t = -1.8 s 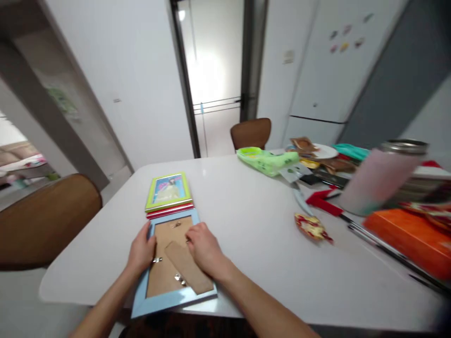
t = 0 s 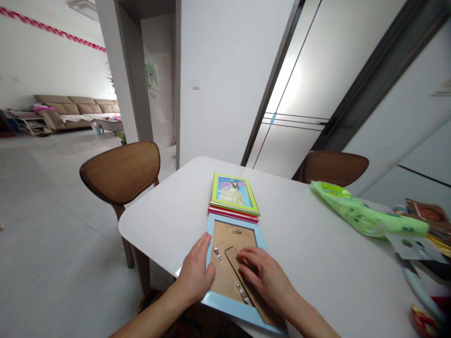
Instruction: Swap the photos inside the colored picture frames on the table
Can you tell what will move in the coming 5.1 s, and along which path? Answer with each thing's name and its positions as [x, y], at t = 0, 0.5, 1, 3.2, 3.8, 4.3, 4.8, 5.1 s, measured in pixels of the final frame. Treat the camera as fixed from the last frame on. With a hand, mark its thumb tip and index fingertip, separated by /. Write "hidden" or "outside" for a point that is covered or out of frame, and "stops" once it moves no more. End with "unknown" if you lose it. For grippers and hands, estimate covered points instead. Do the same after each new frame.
light blue picture frame: [240, 268] [236, 265] [244, 271] [275, 283] [260, 273] stops
brown backing board with stand: [238, 264] [235, 262] [240, 259] [175, 242] stops
pink photo of person in white: hidden hidden hidden [224, 255] [223, 258] [238, 256] [273, 271] [266, 273]
left hand: [208, 265]/[211, 236] [207, 263]/[209, 236] [225, 259]/[221, 241] [204, 259]/[192, 239] [202, 260]/[203, 249] [217, 262]/[215, 253] [248, 290]/[243, 280] [244, 326]/[248, 288]
right hand: [244, 264]/[237, 260] [241, 238]/[237, 235] [250, 269]/[243, 254] [292, 265]/[287, 252] [250, 254]/[243, 243] unknown

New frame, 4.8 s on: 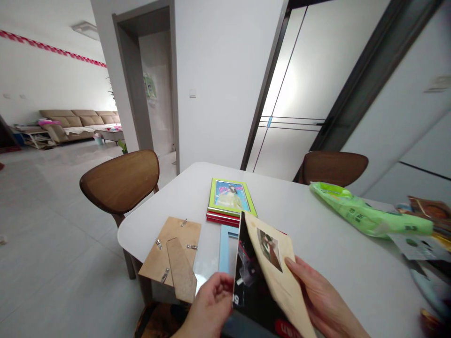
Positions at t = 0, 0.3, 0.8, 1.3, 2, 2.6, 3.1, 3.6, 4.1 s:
light blue picture frame: [243, 277] [243, 277] [254, 280] [259, 280] [254, 281] [251, 274] [254, 277] [253, 277] [249, 276]
brown backing board with stand: [173, 253] [173, 253] [173, 253] [175, 252] [256, 279] [254, 272] stops
pink photo of person in white: [268, 277] [264, 279] [254, 277] [257, 279] hidden hidden hidden hidden hidden
left hand: [244, 297]/[240, 287] [243, 336]/[246, 296] outside/[248, 301] [153, 274]/[163, 256] outside/[257, 298] [249, 337]/[245, 295] outside/[243, 301] outside/[242, 301] outside/[235, 310]
right hand: [283, 261]/[273, 254] [271, 257]/[265, 249] [265, 256]/[267, 252] [188, 282]/[190, 262] [293, 334]/[280, 304] [280, 294]/[271, 276] [275, 270]/[267, 266] [275, 271]/[268, 267] [251, 306]/[246, 309]

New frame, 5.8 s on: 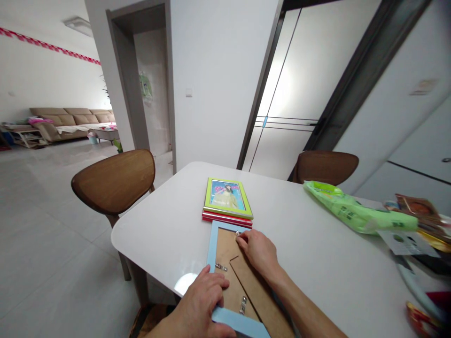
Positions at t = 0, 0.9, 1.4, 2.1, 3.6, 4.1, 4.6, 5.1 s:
light blue picture frame: [238, 277] [246, 277] [322, 252] [326, 246] [319, 249] stops
brown backing board with stand: [238, 275] [250, 276] [344, 252] hidden hidden hidden hidden hidden
lime green picture frame: [227, 197] [227, 197] [227, 197] [227, 197] [237, 283] [229, 282] [231, 284] [230, 280]
left hand: outside/[225, 312] [244, 337]/[235, 313] [328, 315]/[296, 270] [298, 264]/[301, 252] outside/[282, 336] [270, 337]/[273, 331] [208, 276]/[209, 249] [201, 272]/[207, 247]
right hand: [240, 236]/[241, 242] [273, 238]/[267, 240] [293, 259]/[278, 249] [349, 248]/[347, 244] [268, 265]/[271, 242] [259, 273]/[253, 257] [254, 267]/[248, 262] [208, 262]/[207, 267]

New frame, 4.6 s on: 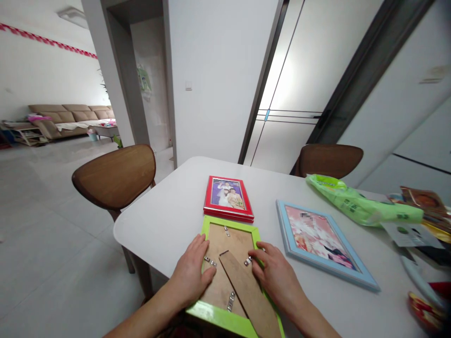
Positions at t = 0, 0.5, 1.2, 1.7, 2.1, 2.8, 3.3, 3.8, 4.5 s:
lime green picture frame: [233, 275] [231, 271] [231, 273] [230, 269] [230, 272] [240, 274] [243, 277] [247, 272] [243, 271]
brown backing board with stand: [233, 271] [230, 268] [230, 268] [230, 268] [230, 269] [186, 247] [174, 254] [167, 251] [167, 251]
blue photo of woman in yellow dress: [229, 188] [229, 188] [229, 188] [229, 188] [229, 188] [229, 188] [242, 273] [229, 239] [206, 257]
left hand: [209, 268]/[210, 241] [203, 264]/[208, 240] [201, 267]/[207, 240] [201, 266]/[206, 239] [202, 266]/[207, 239] [176, 238]/[179, 238] [180, 249]/[178, 227] [224, 286]/[237, 255] [179, 278]/[185, 259]
right hand: [255, 259]/[249, 255] [209, 255]/[208, 260] [224, 233]/[220, 232] [231, 305]/[223, 308] [231, 281]/[225, 260] [253, 255]/[256, 241] [267, 259]/[268, 236] [265, 250]/[272, 231] [260, 251]/[261, 239]

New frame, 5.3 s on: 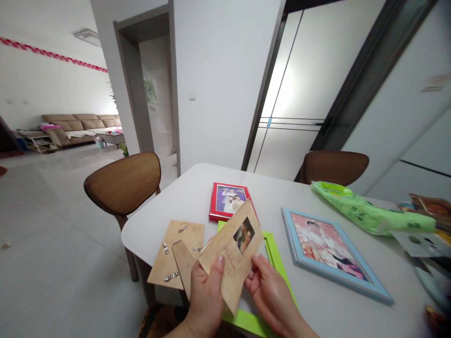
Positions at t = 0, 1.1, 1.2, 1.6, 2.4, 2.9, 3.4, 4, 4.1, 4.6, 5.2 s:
lime green picture frame: [255, 279] [252, 280] [251, 280] [255, 278] [248, 273] [249, 275] [252, 277] [247, 273] [248, 273] [247, 273] [247, 279]
brown backing board with stand: [179, 256] [179, 256] [179, 256] [184, 251] [248, 270] stops
blue photo of woman in yellow dress: [233, 255] [252, 276] [251, 276] [333, 246] stops
left hand: [224, 252]/[222, 236] [244, 331]/[241, 287] [224, 331]/[228, 284] [162, 276]/[171, 253] [236, 309]/[238, 286] outside/[240, 309] [241, 337]/[238, 307] outside/[237, 306] outside/[236, 307] outside/[234, 310] outside/[235, 309]
right hand: [253, 250]/[245, 240] [267, 257]/[268, 251] [266, 257]/[268, 249] [188, 279]/[190, 259] [268, 309]/[261, 286] [271, 262]/[265, 262] [268, 272]/[262, 269] [252, 296]/[239, 289] [243, 278]/[233, 273] [228, 266]/[220, 268] [240, 233]/[240, 237]

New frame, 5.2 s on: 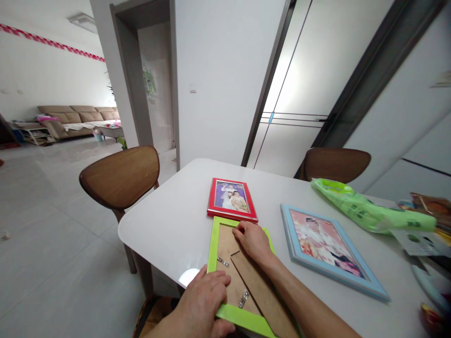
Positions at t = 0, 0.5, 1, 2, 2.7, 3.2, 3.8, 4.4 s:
lime green picture frame: [243, 275] [247, 275] [332, 246] stops
brown backing board with stand: [242, 271] [247, 272] [346, 246] hidden hidden hidden hidden hidden
red picture frame with purple photo: [231, 199] [231, 199] [231, 199] [232, 198] [239, 241] [232, 272] [242, 269] [238, 270]
left hand: [229, 337]/[230, 304] [240, 336]/[242, 302] [343, 316]/[297, 241] [243, 215]/[240, 207] [241, 257]/[231, 225] [203, 273]/[206, 241] [212, 278]/[210, 243] [205, 271]/[207, 239]
right hand: [237, 228]/[237, 233] [267, 233]/[263, 236] [305, 259]/[279, 247] [282, 228]/[278, 219] [247, 287]/[247, 255] [212, 311]/[203, 295] [262, 269]/[255, 258] [245, 253]/[241, 249]

